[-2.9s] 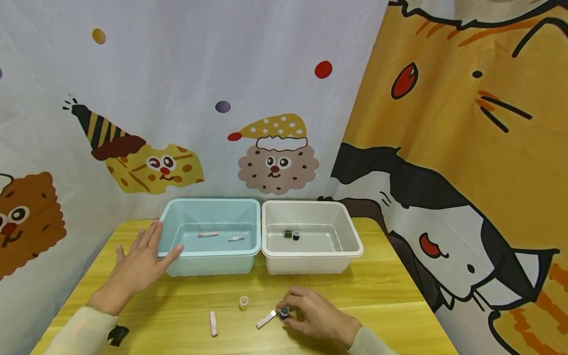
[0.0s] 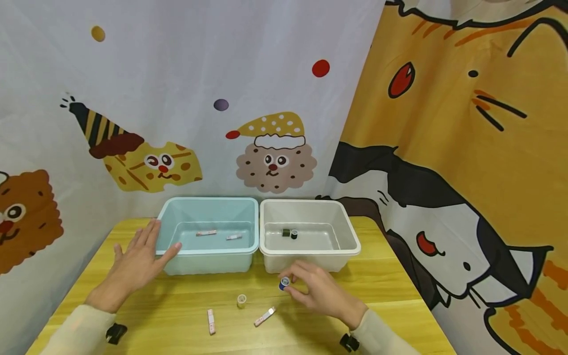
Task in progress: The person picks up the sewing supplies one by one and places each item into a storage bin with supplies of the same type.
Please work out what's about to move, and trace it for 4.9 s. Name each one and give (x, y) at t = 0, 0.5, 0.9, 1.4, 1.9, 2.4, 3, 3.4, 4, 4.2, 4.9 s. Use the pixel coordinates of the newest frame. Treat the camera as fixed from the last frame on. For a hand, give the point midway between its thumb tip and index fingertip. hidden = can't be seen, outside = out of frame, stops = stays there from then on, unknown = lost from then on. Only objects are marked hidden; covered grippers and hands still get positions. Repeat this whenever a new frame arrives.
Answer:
blue thread spool: (284, 283) (288, 267) (294, 249) (302, 232) (305, 220) (307, 211) (309, 208) (310, 208) (315, 237) stops
right hand: (283, 288) (288, 270) (294, 253) (302, 235) (304, 222) (307, 214) (308, 210) (310, 209) stops

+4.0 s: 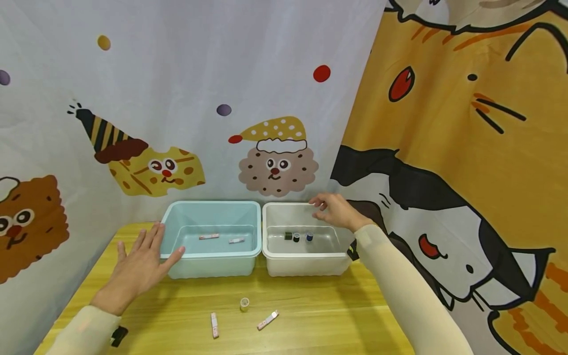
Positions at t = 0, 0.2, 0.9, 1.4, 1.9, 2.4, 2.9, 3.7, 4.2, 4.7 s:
right hand: (313, 211) (313, 210) (313, 209) (314, 214) (312, 231) (307, 243) (305, 252) (303, 259) (299, 267) (290, 278)

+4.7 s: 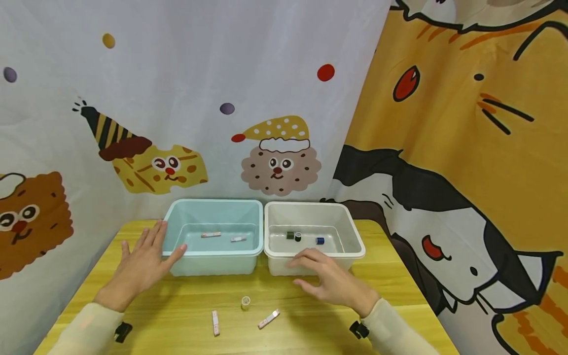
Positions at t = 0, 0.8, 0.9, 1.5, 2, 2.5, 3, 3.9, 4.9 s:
pink and white clip: (268, 319) (268, 319) (268, 319) (268, 319) (268, 319) (268, 319) (267, 317) (267, 313) (255, 299)
right hand: (292, 277) (280, 296) (278, 299) (271, 311) (268, 320) (266, 324) (270, 321) (269, 317) (263, 303)

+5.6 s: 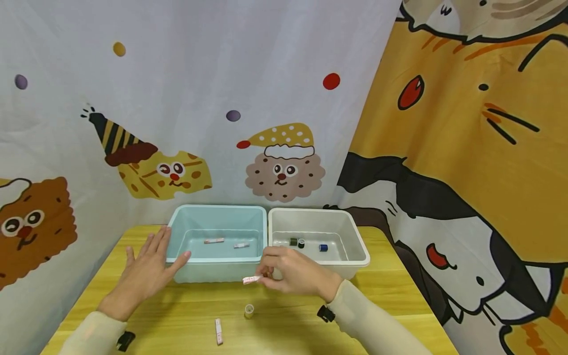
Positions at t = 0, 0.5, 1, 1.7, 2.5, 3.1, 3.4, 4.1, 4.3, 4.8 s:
pink and white clip: (253, 279) (244, 260) (234, 247) (223, 234) (218, 223) (222, 248) stops
right hand: (259, 281) (249, 263) (240, 249) (227, 237) (222, 224) (222, 216) (223, 216) (227, 222) (232, 227) (233, 243)

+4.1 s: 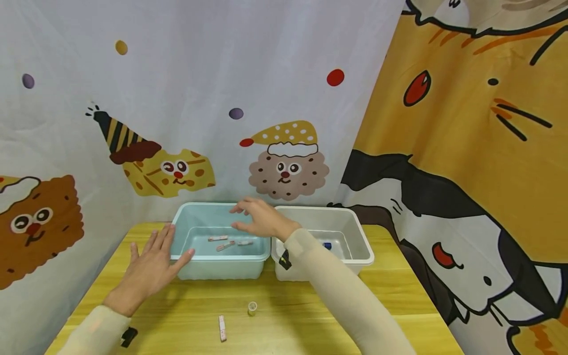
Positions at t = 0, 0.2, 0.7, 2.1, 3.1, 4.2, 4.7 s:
yellow thread spool: (252, 309) (252, 309) (252, 309) (252, 309) (253, 305) (254, 299) (258, 287)
right hand: (231, 220) (235, 225) (236, 241) (246, 313) (250, 309) (251, 302) (255, 291)

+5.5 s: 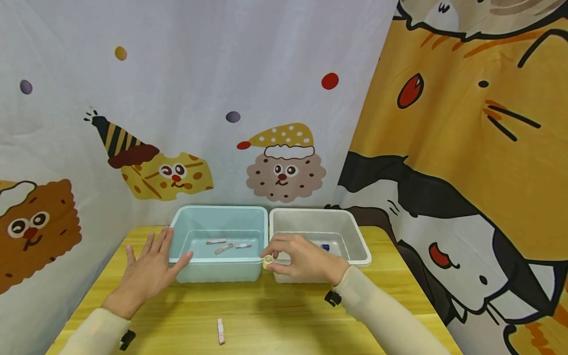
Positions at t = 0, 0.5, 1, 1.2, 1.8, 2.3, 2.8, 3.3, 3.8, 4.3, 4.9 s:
yellow thread spool: (267, 261) (279, 243) (286, 229) (288, 224) (292, 219) (310, 220) (315, 222) (326, 243) stops
right hand: (265, 265) (276, 246) (283, 231) (285, 227) (290, 222) (308, 222) (314, 223) (314, 223) (312, 221) (309, 222) (305, 225)

